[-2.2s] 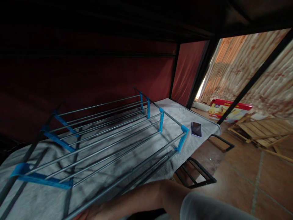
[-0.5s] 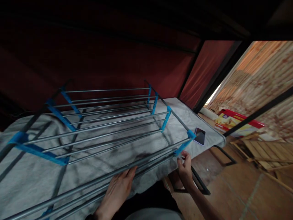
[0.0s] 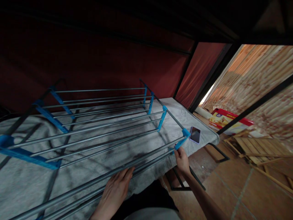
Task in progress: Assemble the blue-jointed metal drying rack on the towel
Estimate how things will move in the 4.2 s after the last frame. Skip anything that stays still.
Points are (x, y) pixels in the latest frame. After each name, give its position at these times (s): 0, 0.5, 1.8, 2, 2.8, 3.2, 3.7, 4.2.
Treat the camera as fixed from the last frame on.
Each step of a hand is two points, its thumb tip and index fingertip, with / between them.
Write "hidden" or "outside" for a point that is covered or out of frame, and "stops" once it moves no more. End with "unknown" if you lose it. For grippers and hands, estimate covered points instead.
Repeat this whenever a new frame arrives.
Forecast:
gray metal rod: (124, 179) (124, 179) (126, 183) (127, 184) (131, 180) (126, 182) stops
left hand: (126, 178)/(134, 168) (121, 181)/(134, 169) (127, 183)/(136, 171) (128, 182)/(133, 174) (124, 172)/(128, 168) (104, 195)/(109, 187) outside outside

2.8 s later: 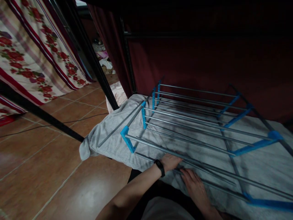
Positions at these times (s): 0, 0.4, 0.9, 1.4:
left hand: (180, 161)/(183, 161) (166, 164)/(169, 162) (133, 154)/(135, 151) (133, 154)/(135, 150)

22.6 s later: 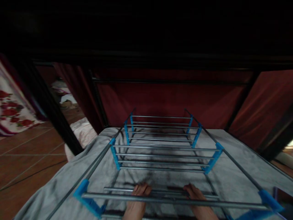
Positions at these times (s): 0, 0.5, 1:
gray metal rod: (161, 192) (161, 204) (162, 204)
left hand: (140, 198)/(153, 189) (154, 211)/(158, 206) (152, 215)/(155, 209)

